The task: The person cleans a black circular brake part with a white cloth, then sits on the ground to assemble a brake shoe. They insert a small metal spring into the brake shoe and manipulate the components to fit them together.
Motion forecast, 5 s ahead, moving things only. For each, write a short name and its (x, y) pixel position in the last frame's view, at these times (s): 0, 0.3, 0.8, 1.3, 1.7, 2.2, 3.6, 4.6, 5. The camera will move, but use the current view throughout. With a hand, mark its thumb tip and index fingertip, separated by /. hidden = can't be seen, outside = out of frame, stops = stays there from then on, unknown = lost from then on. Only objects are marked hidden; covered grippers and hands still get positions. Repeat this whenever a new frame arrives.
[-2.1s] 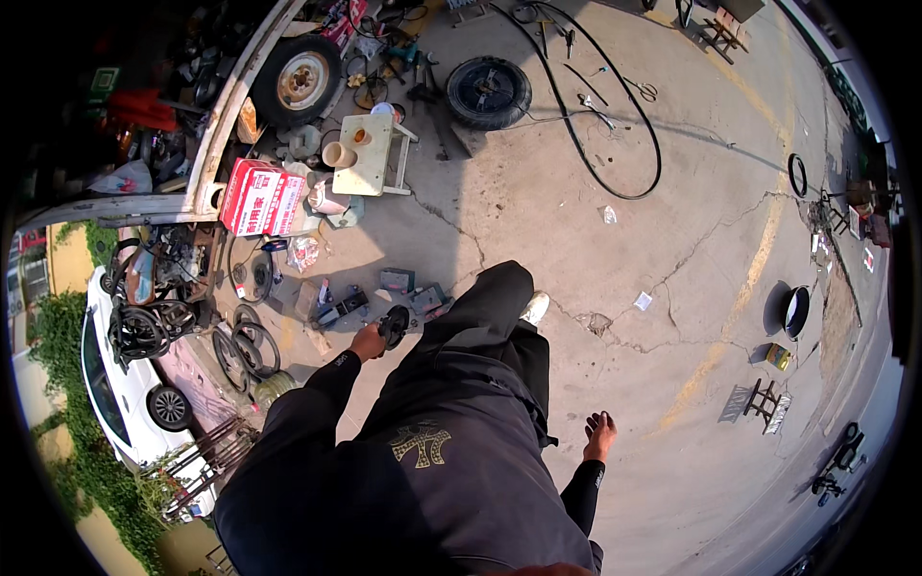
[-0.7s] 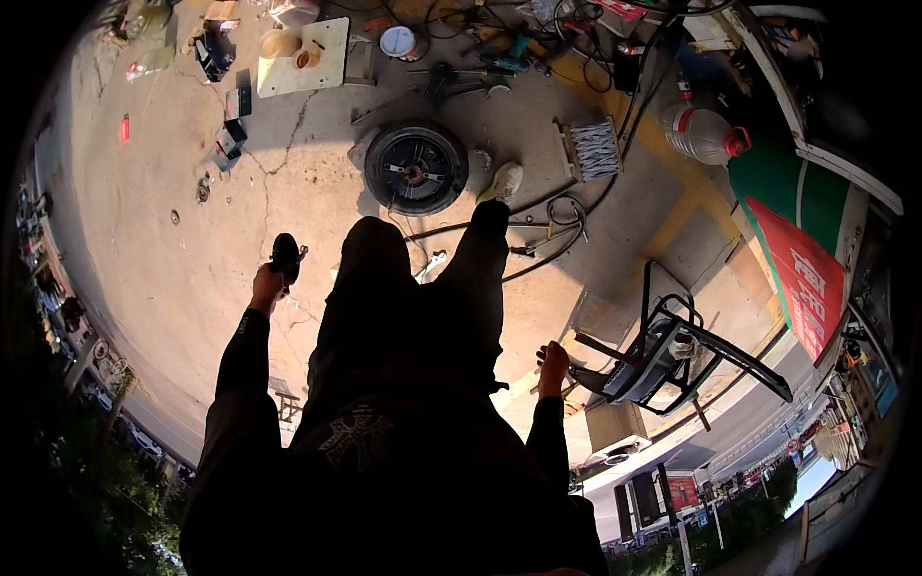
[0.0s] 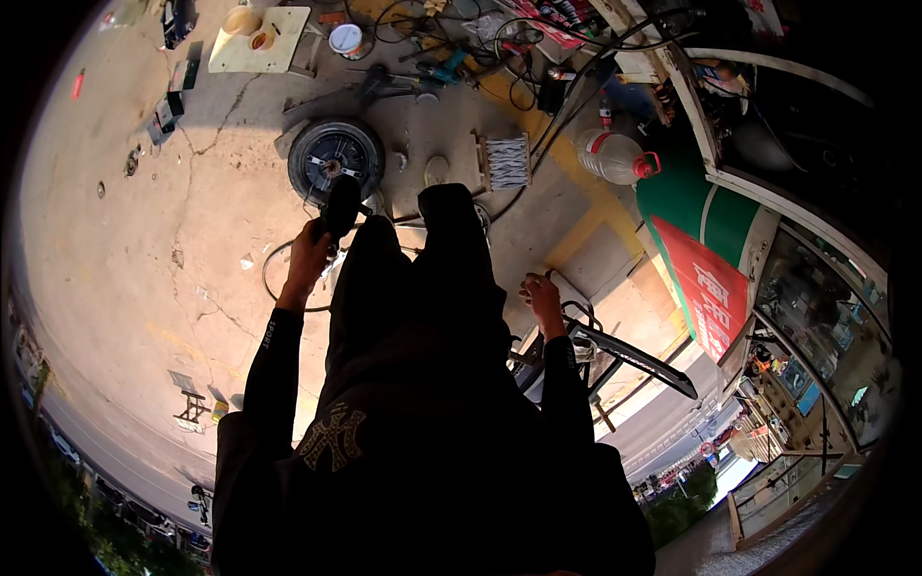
black circular brake backing plate: (340, 206) (328, 221) (403, 226) (429, 198) (432, 178) (439, 159) (436, 169) stops
left hand: (327, 231)/(329, 218) (326, 251)/(322, 241) (424, 255)/(412, 250) (457, 206)/(449, 205) (465, 156)/(456, 165) (441, 181)/(433, 178) (451, 150)/(459, 150) (410, 161)/(402, 163) (402, 175)/(401, 165)
right hand: (526, 277)/(523, 275) (541, 294)/(540, 294) (578, 110)/(576, 114) (461, 123)/(462, 121) (422, 139)/(420, 136) (473, 140)/(470, 130) (430, 148)/(431, 139) (407, 142)/(404, 143) (397, 143)/(391, 141)

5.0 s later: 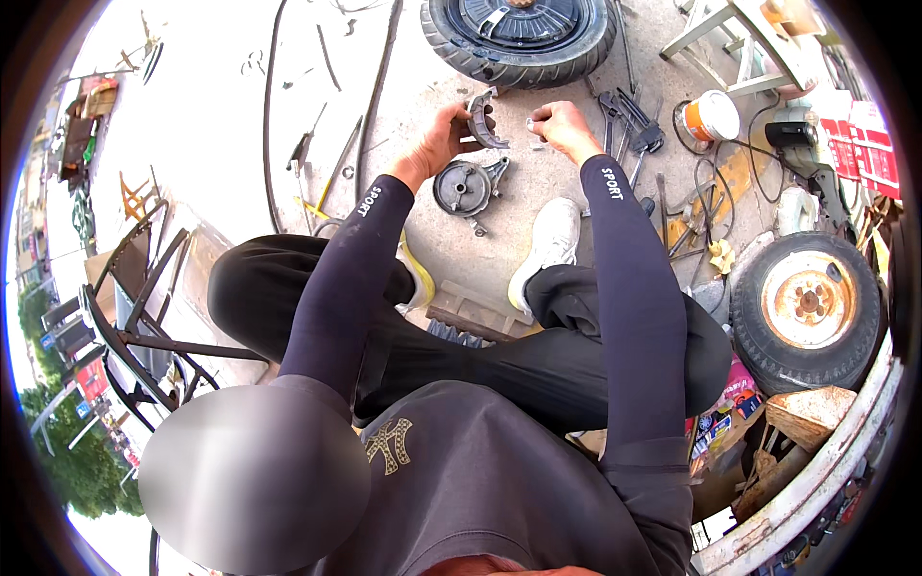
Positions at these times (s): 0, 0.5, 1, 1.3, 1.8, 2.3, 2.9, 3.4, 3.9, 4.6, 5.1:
curved silver brake shoe: (480, 121) (467, 165) (487, 179) (473, 175) (439, 189) (407, 153) (393, 149) (432, 187) (409, 198) (404, 189) (411, 177)
small metal spring: (530, 122) (555, 106) (530, 125) (484, 125) (466, 154) (433, 126) (405, 109) (447, 142) (413, 156) (428, 143) (440, 133)
small metal spring: (536, 145) (536, 145) (536, 145) (536, 145) (536, 145) (536, 145) (536, 156) (478, 183) (439, 215) (439, 212) (444, 198)
left hand: (466, 110)/(488, 115) (421, 122)/(501, 90) (454, 156)/(518, 125) (447, 155)/(506, 126) (461, 142)/(467, 160) (406, 133)/(422, 142) (395, 110)/(418, 117) (447, 116)/(472, 124) (425, 119)/(458, 136) (415, 122)/(440, 128) (406, 133)/(435, 146)
right hand: (527, 128)/(530, 121) (577, 105)/(577, 67) (551, 144)/(564, 119) (529, 143)/(533, 121) (524, 165)/(520, 142) (549, 155)/(551, 142) (536, 167)/(538, 159) (509, 189)/(491, 163) (490, 206)/(465, 186) (594, 136)/(593, 118) (594, 198)/(603, 196)

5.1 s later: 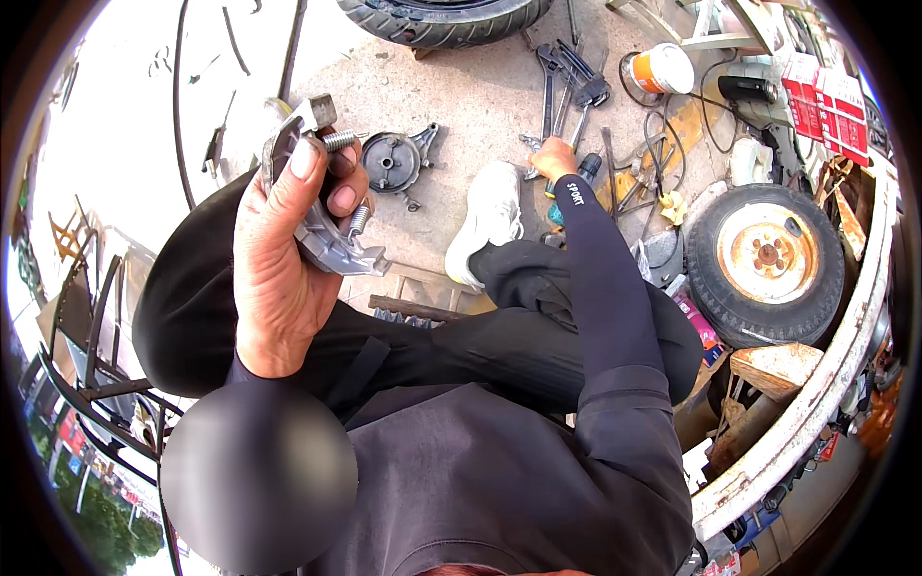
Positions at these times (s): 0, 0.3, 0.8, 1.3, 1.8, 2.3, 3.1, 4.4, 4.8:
curved silver brake shoe: (310, 209) (327, 209) (346, 239) (294, 258) (308, 260) (317, 238) (341, 216) (337, 187) (338, 191)
curved silver brake shoe: (533, 147) (537, 147) (498, 104) (421, 120) (403, 207) (416, 197) (448, 179) (457, 127) (450, 132)
small metal spring: (339, 141) (367, 139) (390, 159) (316, 176) (345, 205) (355, 187) (359, 152) hidden hidden
small metal spring: (359, 220) (365, 218) (387, 257) hidden hidden hidden (415, 235) (425, 225) (425, 222)
left hand: (299, 142)/(342, 146) (339, 155)/(365, 140) (349, 168)/(382, 160) (263, 201)/(323, 164) (310, 243)/(322, 154) (321, 225)/(327, 143) (335, 158)/(369, 142) (406, 225)/(390, 155) (411, 229)/(389, 170)
right hand: (535, 155)/(544, 151) (541, 158)/(557, 152) (489, 116)/(498, 110) (365, 167)/(381, 146) (359, 262)/(373, 226) (372, 243)/(389, 203) (419, 168)/(411, 163) (436, 152)/(402, 94) (429, 163)/(399, 107)

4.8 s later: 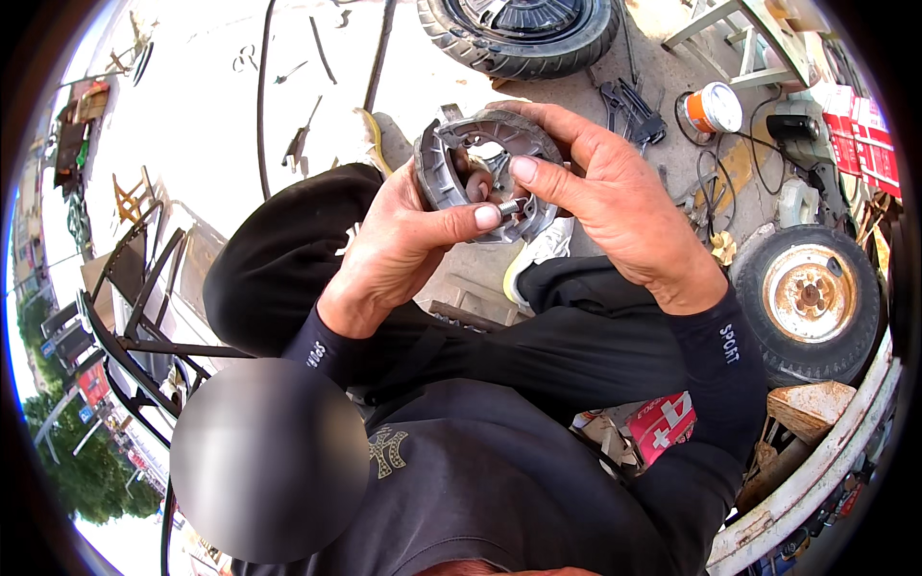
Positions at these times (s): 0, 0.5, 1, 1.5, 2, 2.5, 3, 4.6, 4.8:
left hand: (496, 213)/(480, 167) (499, 219)/(482, 169) (497, 221)/(492, 154) (502, 214)/(500, 158) (499, 215)/(494, 171) (500, 216)/(498, 167) (501, 221)/(499, 171) (504, 205)/(479, 167) (508, 206)/(481, 170)
right hand: (517, 160)/(494, 117) (512, 154)/(485, 113) (511, 157)/(482, 121) (515, 151)/(494, 119) (512, 151)/(487, 129) (516, 165)/(493, 127) (514, 187)/(488, 142) (543, 154)/(522, 167) (541, 154)/(518, 163)

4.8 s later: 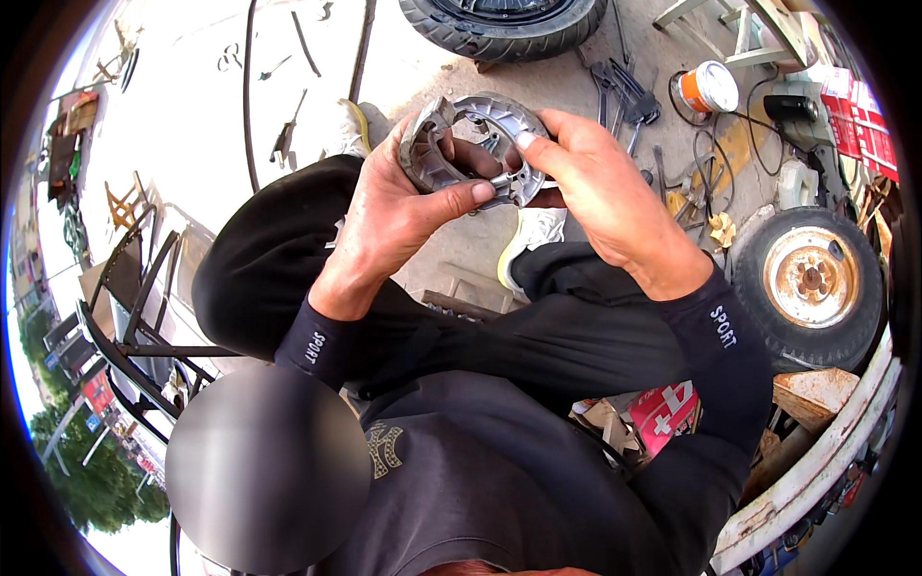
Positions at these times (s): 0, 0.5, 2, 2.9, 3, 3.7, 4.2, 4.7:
curved silver brake shoe: (424, 156) (432, 160) (466, 200) (466, 203) (467, 203) (471, 201) stops
curved silver brake shoe: (524, 130) (521, 130) (550, 173) (553, 175) (554, 175) (553, 172) (563, 174) (555, 176)
small metal spring: hidden hidden (495, 156) (494, 145) (495, 145) (495, 140) (509, 139) (505, 145)
small metal spring: (501, 181) (505, 187) (515, 219) (522, 222) (523, 221) stops
left hand: (489, 192)/(459, 156) (492, 195)/(484, 140) (479, 163)/(488, 144) (475, 157)/(486, 139) (476, 155)/(488, 136) (481, 155)/(491, 133) (490, 156)/(501, 133) (491, 157)/(509, 144)
right hand: (523, 136)/(500, 147) (525, 140)/(507, 147) (509, 146)/(512, 115) (507, 134)/(501, 117) (507, 133)/(500, 117) (516, 133)/(505, 122) stops

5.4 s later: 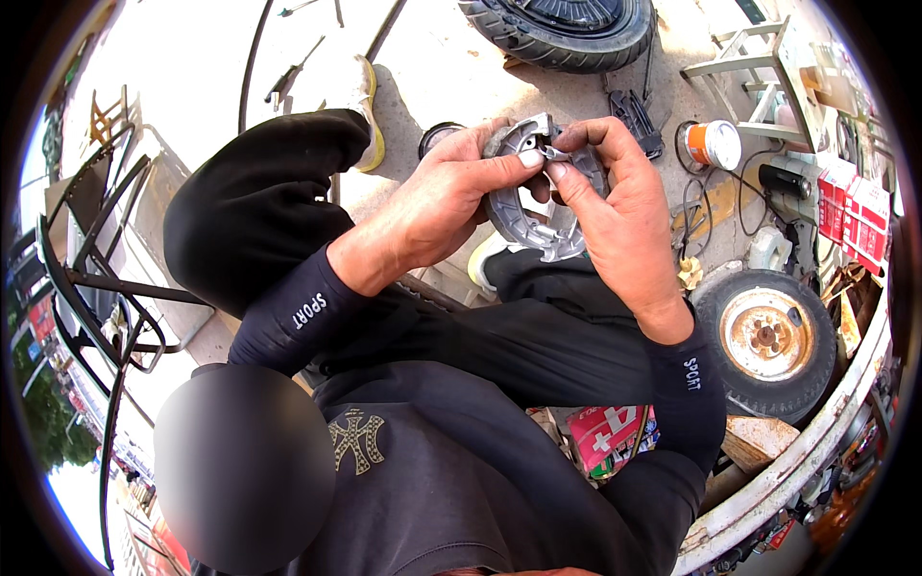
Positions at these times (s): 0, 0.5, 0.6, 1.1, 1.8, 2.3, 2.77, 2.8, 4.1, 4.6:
curved silver brake shoe: (583, 184) (580, 177) (576, 174) (570, 198) (566, 202) (572, 214) (573, 220) stops
right hand: (558, 165)/(560, 145) (557, 165)/(559, 146) (556, 165)/(557, 145) (557, 170)/(561, 148) (559, 165)/(562, 143) (565, 166)/(572, 143) (562, 168)/(570, 152) (563, 166)/(571, 151) (562, 173)/(578, 158) (563, 170)/(578, 156)

